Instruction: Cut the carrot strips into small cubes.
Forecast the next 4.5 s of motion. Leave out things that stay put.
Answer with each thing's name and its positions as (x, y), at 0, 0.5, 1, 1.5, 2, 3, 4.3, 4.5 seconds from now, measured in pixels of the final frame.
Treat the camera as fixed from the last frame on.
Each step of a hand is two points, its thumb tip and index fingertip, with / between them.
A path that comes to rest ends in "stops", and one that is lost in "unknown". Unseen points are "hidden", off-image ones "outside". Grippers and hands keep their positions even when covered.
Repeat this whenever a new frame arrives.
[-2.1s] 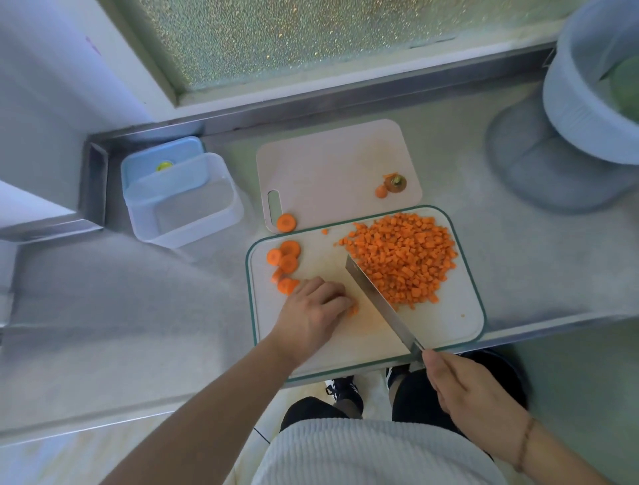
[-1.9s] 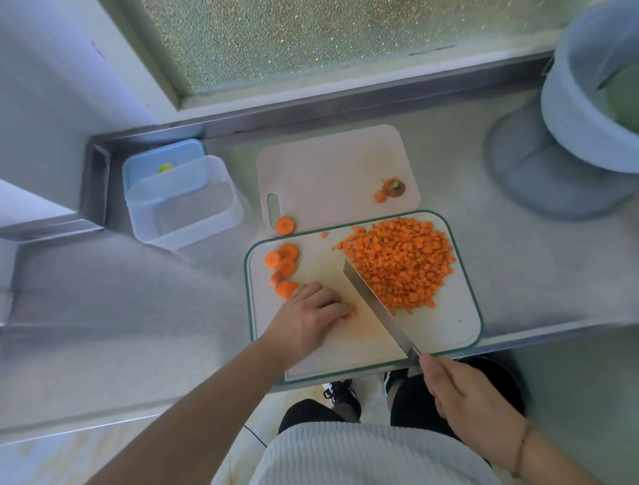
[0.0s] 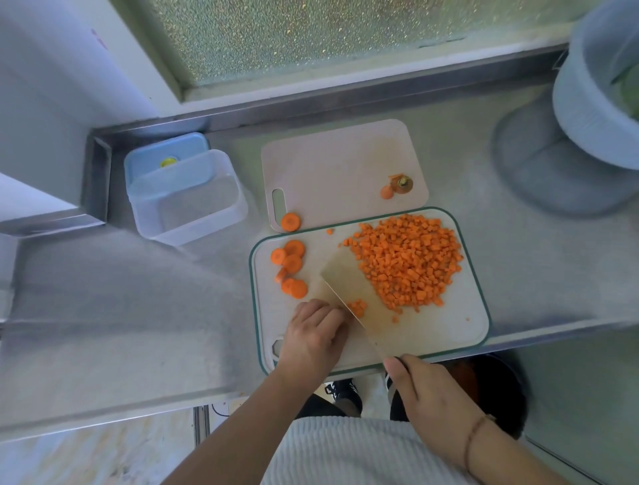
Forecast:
cleaver with black handle: (367, 322) (360, 321) (370, 314) (380, 308) (376, 317) (373, 332) (364, 325) (375, 343)
round carrot slice: (291, 222) (291, 222) (292, 221) (326, 248) (336, 269) (354, 310) stops
left hand: (340, 315)/(341, 321) (327, 316)/(334, 322) (292, 233)/(289, 213) (325, 248)/(323, 237) (362, 316)/(358, 315) (355, 320)/(355, 317) (346, 319)/(347, 319) (344, 320)/(345, 321)

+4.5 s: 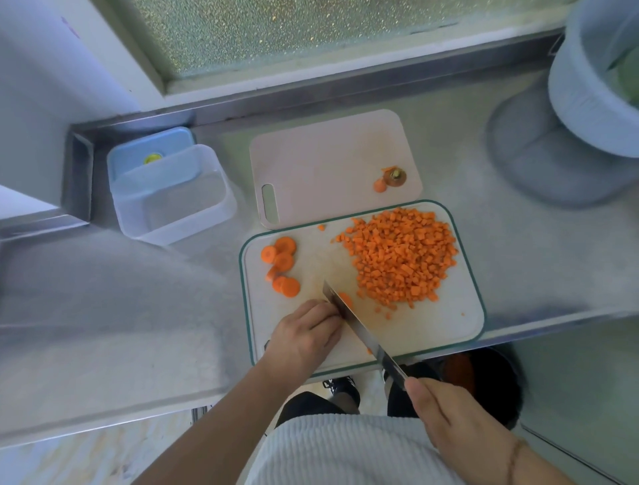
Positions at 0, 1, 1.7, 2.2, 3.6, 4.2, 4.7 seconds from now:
cleaver with black handle: (368, 341) (414, 330) (420, 343) (460, 321) (451, 267) (463, 268) (387, 317)
round carrot slice: (343, 305) (352, 311) (393, 308) (344, 305) (343, 309) (348, 317) (342, 320)
left hand: (338, 318)/(338, 319) (344, 305)/(349, 302) (387, 312)/(387, 296) (334, 290)/(333, 290) (357, 295)/(350, 298) (352, 272)/(356, 271) (341, 317)/(342, 308)
right hand: (414, 382)/(408, 408) (453, 365)/(437, 374) (460, 365)/(487, 366) (579, 395)/(501, 317) (496, 281)/(495, 335) (500, 299)/(486, 351) (426, 351)/(433, 388)

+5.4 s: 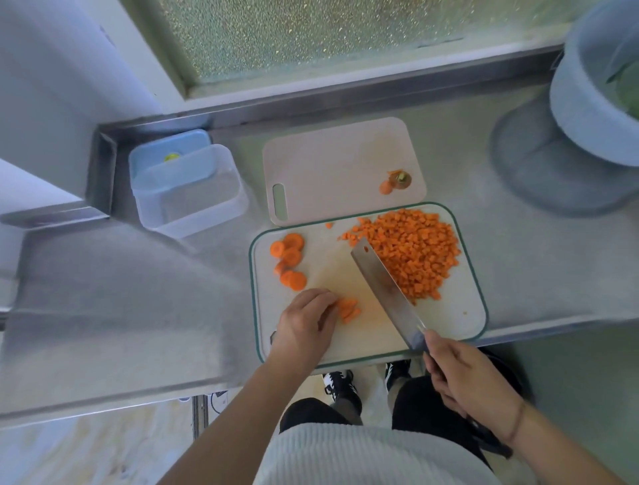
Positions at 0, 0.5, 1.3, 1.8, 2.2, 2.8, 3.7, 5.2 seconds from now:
cleaver with black handle: (393, 302) (376, 314) (364, 307) (357, 317) (371, 338) (369, 338) (350, 317) (398, 281)
round carrot slice: (347, 309) (354, 317) (353, 300) (349, 298) (352, 300) (350, 303) (350, 303) (387, 296)
left hand: (334, 302)/(335, 298) (355, 320)/(351, 306) (354, 311)/(352, 307) (350, 312)/(350, 309) (347, 315)/(346, 314) (343, 316)/(343, 315) (335, 323)/(338, 321) (353, 281)/(359, 270)
right hand: (423, 331)/(434, 370) (412, 355)/(411, 373) (393, 345)/(387, 367) (397, 357)/(389, 373) (411, 380)/(411, 401) (406, 377)/(413, 404) (390, 353)/(386, 381) (433, 323)/(443, 330)

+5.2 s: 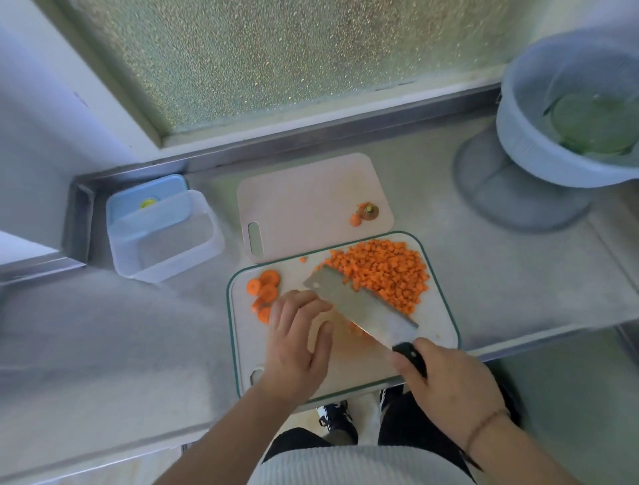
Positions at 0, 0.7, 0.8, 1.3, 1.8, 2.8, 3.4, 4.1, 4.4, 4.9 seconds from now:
cleaver with black handle: (367, 313) (374, 322) (376, 320) (369, 317) (358, 309) (338, 334) (332, 333) (338, 351) (325, 334) (327, 339)
round carrot slice: (270, 279) (272, 278) (273, 278) (279, 266) (325, 341) (330, 334) stops
left hand: (324, 317)/(329, 305) (293, 277)/(297, 269) (275, 283)/(270, 273) (282, 273)/(277, 258) (325, 346)/(324, 329) (328, 340)/(327, 339) (325, 340)/(327, 339) (322, 343)/(323, 340) (319, 345)/(323, 340) (318, 340)/(320, 339)
right hand: (399, 354)/(414, 358) (405, 370)/(421, 374) (413, 376)/(422, 375) (389, 358)/(409, 387) (388, 336)/(402, 371) (374, 363)/(375, 395) (365, 370)/(365, 396) (379, 391)/(370, 411) (358, 366)/(365, 400) (364, 376)/(364, 408)

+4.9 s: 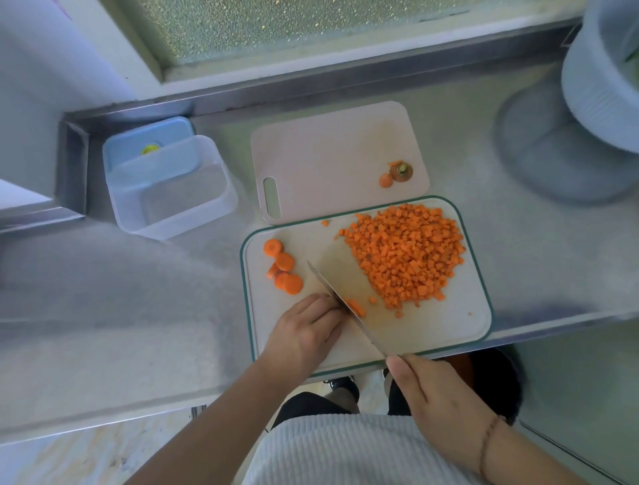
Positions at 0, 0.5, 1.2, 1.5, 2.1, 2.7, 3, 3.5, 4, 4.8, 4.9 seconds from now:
cleaver with black handle: (354, 313) (355, 319) (362, 342) (377, 351) (371, 362) (373, 354) (376, 355) (419, 364) (463, 328) (369, 310) (358, 306)
round carrot slice: (354, 308) (355, 309) (353, 314) (355, 316) (352, 326) (356, 314) (357, 321) (357, 309) (359, 315) stops
left hand: (340, 311)/(342, 310) (330, 308)/(337, 312) (284, 312)/(301, 321) (334, 316)/(341, 307) (350, 335)/(346, 326) (345, 312)/(360, 310) (346, 324)/(371, 307) (353, 312)/(365, 301) (357, 312)/(362, 302) (355, 310)/(354, 305) (356, 310)/(354, 305)
right hand: (399, 357)/(390, 385) (397, 355)/(397, 393) (422, 399)/(420, 399) (410, 385)/(438, 398) (412, 392)/(439, 389) (418, 389)/(445, 389) (419, 389)/(448, 390) (472, 400)/(493, 410) (526, 394)/(502, 392) (401, 356)/(414, 384) (388, 353)/(403, 382)

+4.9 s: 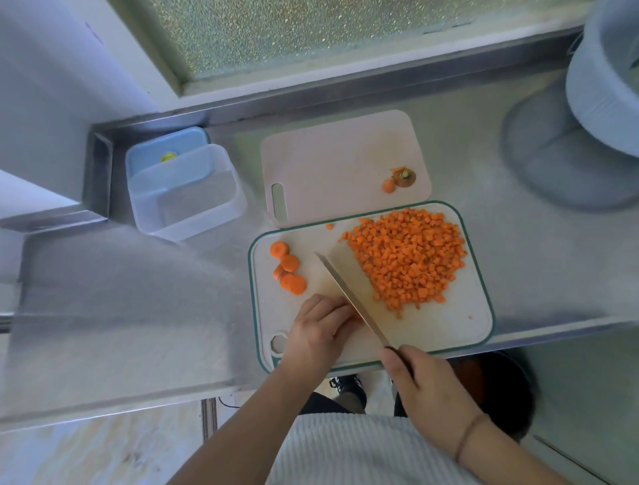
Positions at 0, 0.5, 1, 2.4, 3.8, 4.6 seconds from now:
cleaver with black handle: (357, 306) (369, 293) (368, 292) (372, 296) (367, 320) (358, 322)
round carrot slice: (356, 317) (350, 314) (350, 314) (359, 309) hidden (349, 301)
left hand: (357, 311)/(356, 306) (317, 323)/(325, 294) (321, 306)/(322, 293) (360, 315)/(354, 310) (351, 314)/(352, 315) (343, 315)/(344, 317)
right hand: (385, 352)/(400, 381) (402, 340)/(415, 373) (400, 337)/(411, 371) (400, 336)/(413, 368) (407, 362)/(401, 391) (396, 364)/(391, 387)

